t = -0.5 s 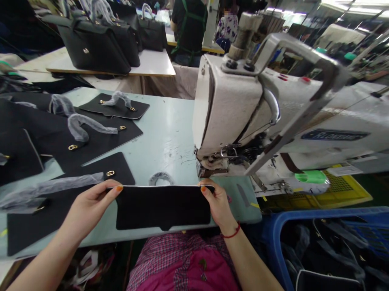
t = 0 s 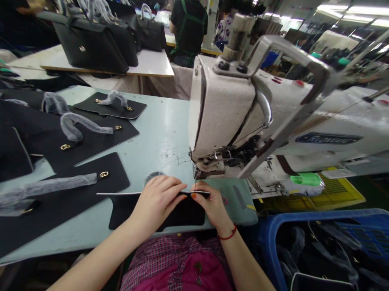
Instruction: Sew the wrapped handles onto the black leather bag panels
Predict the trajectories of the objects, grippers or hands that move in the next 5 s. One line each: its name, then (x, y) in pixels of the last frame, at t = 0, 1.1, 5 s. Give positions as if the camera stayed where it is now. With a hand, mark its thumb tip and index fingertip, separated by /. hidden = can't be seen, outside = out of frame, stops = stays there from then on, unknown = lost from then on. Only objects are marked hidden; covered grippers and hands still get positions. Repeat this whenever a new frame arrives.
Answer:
black leather panel with wrapped handle: (159, 210) (161, 208) (181, 250)
left hand: (181, 196)/(185, 188) (190, 195)/(188, 196) (165, 227)/(169, 216)

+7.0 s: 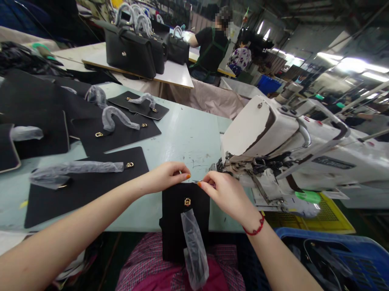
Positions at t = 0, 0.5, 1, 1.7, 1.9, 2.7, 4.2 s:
black leather panel with wrapped handle: (185, 223) (185, 224) (185, 224) (185, 222) (186, 222) (180, 224) (184, 151)
pink thread snips: (207, 184) (203, 183) (200, 183) (205, 183) (205, 183) (189, 183) (233, 209)
left hand: (189, 177)/(189, 180) (188, 177)/(186, 183) (190, 177)/(187, 181) (179, 190)/(170, 192) (177, 182)/(171, 187) (184, 176)/(179, 180) (125, 244)/(136, 234)
right hand: (202, 183)/(204, 188) (200, 182)/(203, 188) (197, 182)/(200, 186) (203, 185)/(203, 186) (202, 185)/(201, 185) (189, 185)/(195, 188) (188, 156)/(187, 160)

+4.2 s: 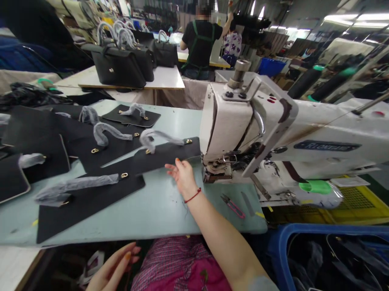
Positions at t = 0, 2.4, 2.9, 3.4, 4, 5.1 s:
black leather panel with wrapped handle: (165, 155) (190, 146) stops
black leather panel with wrapped handle: (88, 200) outside (183, 271) (183, 254) (141, 254) (164, 233)
right hand: (175, 159)/(176, 163) (245, 272)/(236, 241) (244, 245)/(236, 218) unknown

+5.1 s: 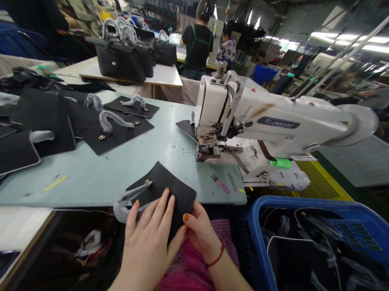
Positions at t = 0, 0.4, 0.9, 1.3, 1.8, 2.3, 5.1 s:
black leather panel with wrapped handle: (163, 198) (165, 191) (179, 192) (188, 200) (165, 206) (174, 228) (164, 230)
left hand: (180, 223)/(175, 197) (184, 229)/(189, 208) unknown
right hand: (183, 217)/(180, 197) (199, 192)/(192, 188) (207, 192)/(206, 185) (215, 191)/(212, 185) (182, 212)/(170, 201) (163, 274)/(165, 273) (201, 206)/(192, 206)

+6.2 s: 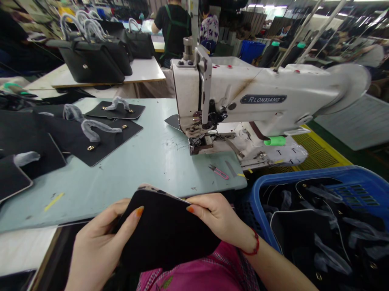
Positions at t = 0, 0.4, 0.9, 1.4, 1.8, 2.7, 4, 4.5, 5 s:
black leather panel with wrapped handle: (167, 230) (167, 227) (167, 227) (166, 229) (166, 227) (164, 213) (150, 191) (158, 192) (168, 138)
left hand: (139, 214)/(137, 208) (147, 216)/(148, 209) (149, 213)/(150, 216) (155, 215)/(157, 220) (160, 218)/(165, 219) (167, 216)/(171, 219) (172, 218)/(177, 206) unknown
right hand: (188, 207)/(180, 213) (178, 204)/(170, 207) (180, 205)/(168, 206) (174, 206)/(164, 208) (167, 206)/(160, 199) (165, 208)/(157, 207) (187, 202)/(176, 210) (180, 207)/(180, 218) (186, 155)/(185, 166)

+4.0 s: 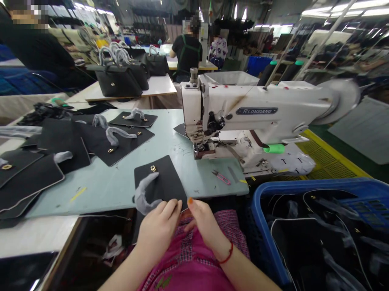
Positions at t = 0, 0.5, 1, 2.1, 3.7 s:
black leather panel with wrapped handle: (158, 188) (163, 192) (175, 145) (180, 152) (174, 144)
right hand: (189, 199)/(179, 207) (182, 204)/(183, 215) (190, 158)/(189, 169) (193, 152)/(193, 161) (192, 151)/(188, 161)

